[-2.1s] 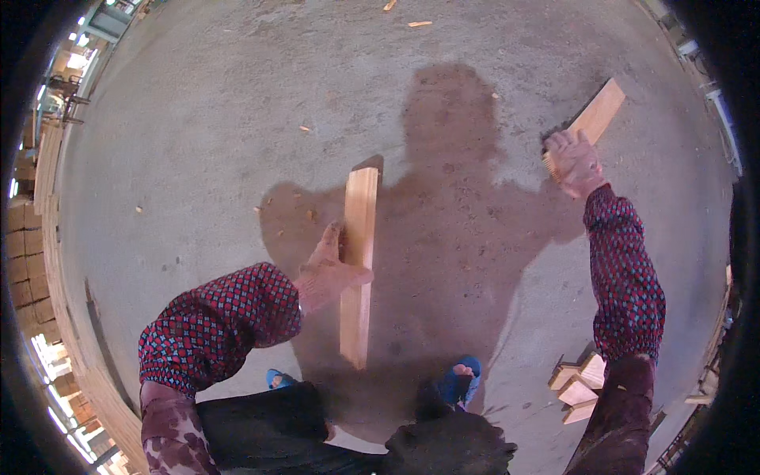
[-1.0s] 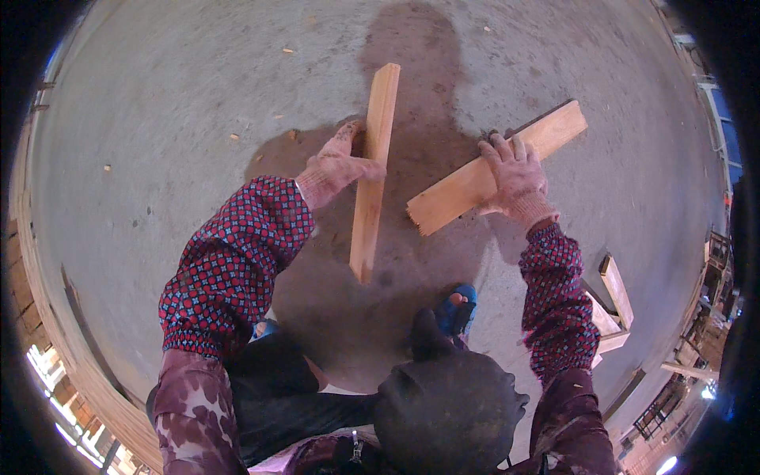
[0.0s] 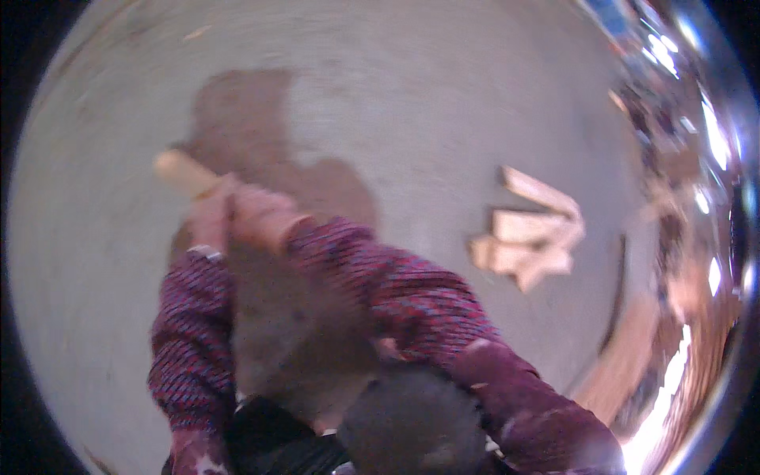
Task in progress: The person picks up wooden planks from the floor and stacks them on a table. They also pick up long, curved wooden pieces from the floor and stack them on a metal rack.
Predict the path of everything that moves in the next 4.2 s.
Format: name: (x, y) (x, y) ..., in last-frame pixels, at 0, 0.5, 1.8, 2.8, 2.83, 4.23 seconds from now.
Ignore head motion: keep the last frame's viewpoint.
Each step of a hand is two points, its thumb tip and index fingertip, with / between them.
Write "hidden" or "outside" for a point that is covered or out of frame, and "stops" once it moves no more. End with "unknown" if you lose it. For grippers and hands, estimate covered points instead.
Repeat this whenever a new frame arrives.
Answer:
bundle of short wooden planks: (204, 188) (222, 245) (241, 219) (234, 199) stops
short wooden plank: (211, 188) (228, 245) hidden hidden hidden hidden
short wooden plank: (553, 252) (553, 252) (263, 148) (266, 171) (267, 172) hidden
short wooden plank: (532, 260) (532, 260) (532, 260) (502, 250) (502, 249) hidden
short wooden plank: (532, 227) (532, 227) (532, 227) (532, 227) (532, 227) (502, 209)
left hand: (229, 180)/(232, 187) (189, 197)/(177, 186) (237, 172)/(227, 157) (244, 169)/(196, 144) (243, 170)/(195, 145) (250, 171)/(201, 142)
right hand: (231, 216)/(237, 210) (477, 260)/(494, 242) (246, 134)/(275, 118) (476, 273)/(492, 240) (475, 271)/(489, 237) (473, 214)/(484, 186)

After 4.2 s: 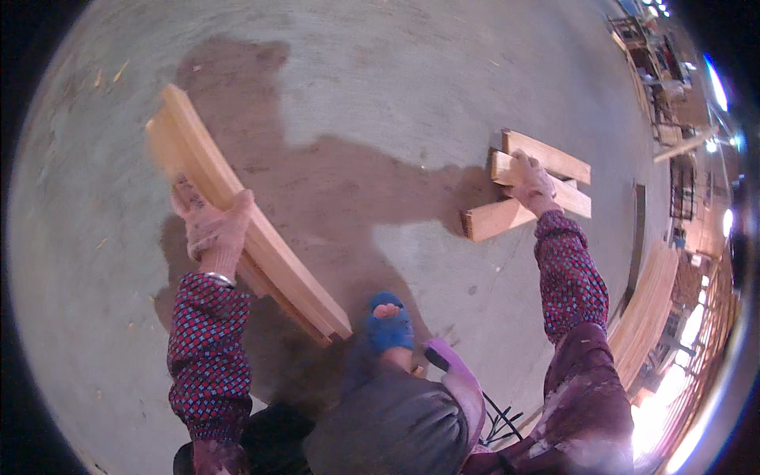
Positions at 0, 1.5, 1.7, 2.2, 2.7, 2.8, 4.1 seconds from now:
bundle of short wooden planks: (235, 226) (239, 213) (238, 212) (232, 210) (251, 203) (253, 202) outside
short wooden plank: (513, 213) (525, 209) (550, 185) (519, 141) (274, 182) hidden hidden
short wooden plank: (549, 157) (549, 157) (549, 157) (523, 138) (273, 181) hidden hidden
left hand: (243, 196)/(179, 178) (241, 189)/(185, 159) (235, 190)/(183, 160) (246, 195)/(184, 167) (249, 183)/(190, 166) (227, 184)/(181, 174) (252, 451)/(276, 441)
right hand: (509, 190)/(518, 157) (504, 228)/(504, 195) (527, 198)/(534, 173) (502, 154)/(500, 117) (215, 110)/(238, 104) (219, 116)/(249, 107) (302, 427)/(304, 422)

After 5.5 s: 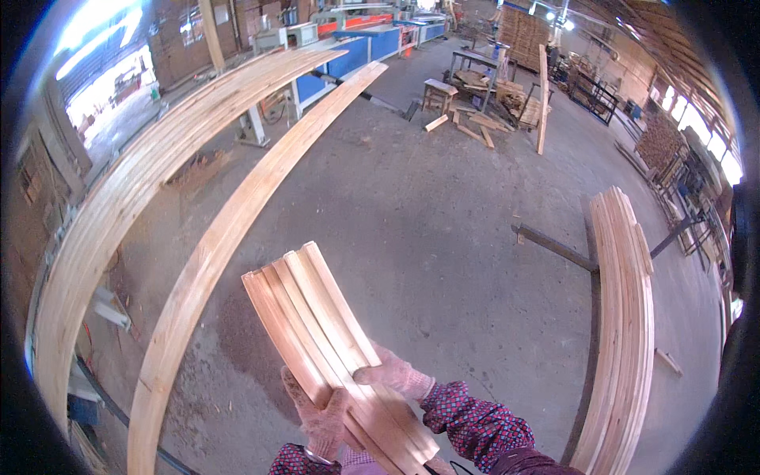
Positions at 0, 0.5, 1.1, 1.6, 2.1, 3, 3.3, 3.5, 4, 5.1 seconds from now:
bundle of short wooden planks: (338, 359) (431, 253) (446, 162) (463, 109) (421, 79) (416, 55) (421, 54) (425, 54) (449, 57) (458, 56)
left hand: (342, 394)/(285, 371) (440, 299)/(391, 267) (461, 196)/(423, 181) (467, 132)/(449, 108) (428, 102)/(411, 104) (419, 67)/(413, 67) (423, 63)/(415, 66) (427, 62)/(418, 66) (453, 64)/(445, 67) (467, 61)/(466, 65)
right hand: (356, 379)/(347, 338) (458, 286)/(454, 249) (474, 175)/(467, 158) (476, 122)/(477, 116) (442, 73)/(439, 66) (428, 55)/(427, 51) (432, 53)/(431, 50) (436, 52)/(434, 49) (460, 53)/(455, 53) (467, 53)/(464, 54)

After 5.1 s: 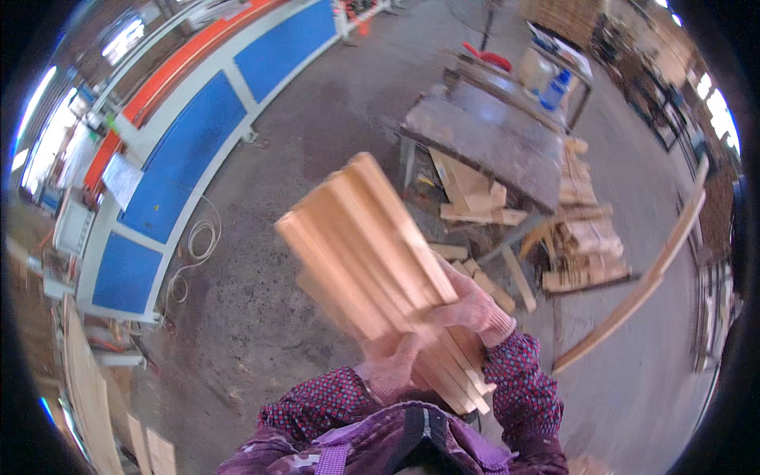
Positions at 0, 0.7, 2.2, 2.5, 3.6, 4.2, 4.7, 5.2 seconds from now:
bundle of short wooden planks: (386, 289) (489, 152) (491, 181) (487, 150) (479, 143) (476, 135) (452, 126) (508, 74)
shorter wooden plank: hidden hidden hidden hidden hidden hidden (480, 135) (534, 87)
left hand: (415, 337)/(416, 327) (497, 160)/(474, 155) (453, 104)/(461, 112) (460, 108)/(464, 125) (427, 123)/(444, 124) (481, 113)/(494, 121) (470, 109)/(472, 125) (484, 80)/(498, 68)
right hand: (423, 320)/(423, 250) (505, 139)/(489, 127) (522, 194)/(524, 205) (500, 180)/(492, 189) (462, 147)/(466, 161) (505, 162)/(512, 176) (482, 129)/(477, 136) (500, 73)/(522, 78)

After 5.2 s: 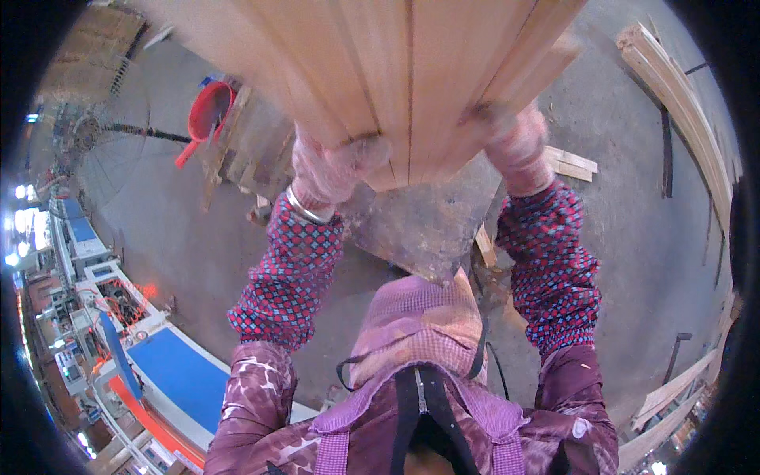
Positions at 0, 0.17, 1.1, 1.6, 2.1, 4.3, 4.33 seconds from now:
bundle of short wooden planks: (398, 89) (356, 89) (408, 163) (397, 150) (393, 136) (395, 116) (395, 116)
shorter wooden plank: (540, 74) (472, 106) (445, 150) (435, 151) (425, 153) (425, 175) (425, 175)
left hand: (379, 144)/(373, 107) (390, 162)/(376, 124) (399, 170)/(370, 141) (381, 140)/(358, 121) (303, 233)/(296, 220) (423, 239)/(409, 226) (422, 239)/(409, 226)
right hand: (479, 127)/(468, 70) (417, 146)/(439, 62) (426, 166)/(447, 149) (412, 134)/(425, 124) (426, 126)/(420, 119) (442, 186)/(437, 186) (442, 185)/(437, 185)

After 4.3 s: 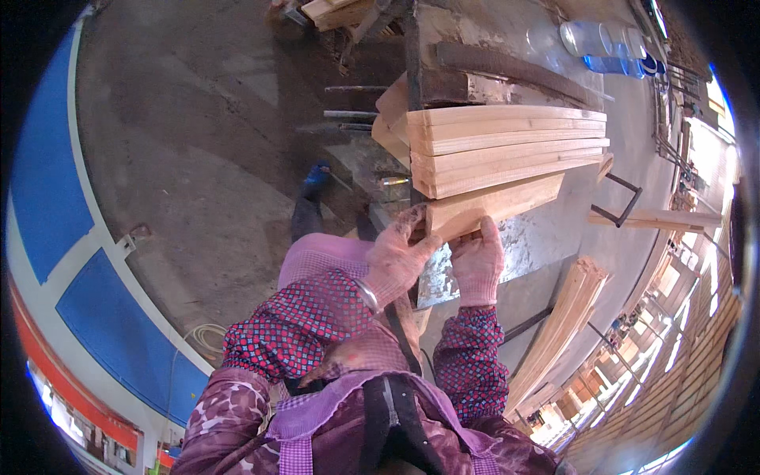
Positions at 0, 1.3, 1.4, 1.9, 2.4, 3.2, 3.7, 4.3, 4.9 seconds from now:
left hand: (439, 239)/(433, 212) (435, 285)/(436, 267) (439, 283)/(463, 260) (467, 249)/(498, 238) (436, 201)/(472, 176) (500, 277)/(499, 269) (505, 294)/(504, 288) (510, 330)/(510, 328) (484, 368)/(483, 367)
right hand: (487, 220)/(477, 211) (446, 306)/(442, 295) (445, 309)/(439, 297) (436, 340)/(428, 329) (418, 342)/(414, 334) (482, 308)/(482, 302) (486, 351)/(483, 350) (472, 388)/(468, 383) (455, 411)/(449, 406)

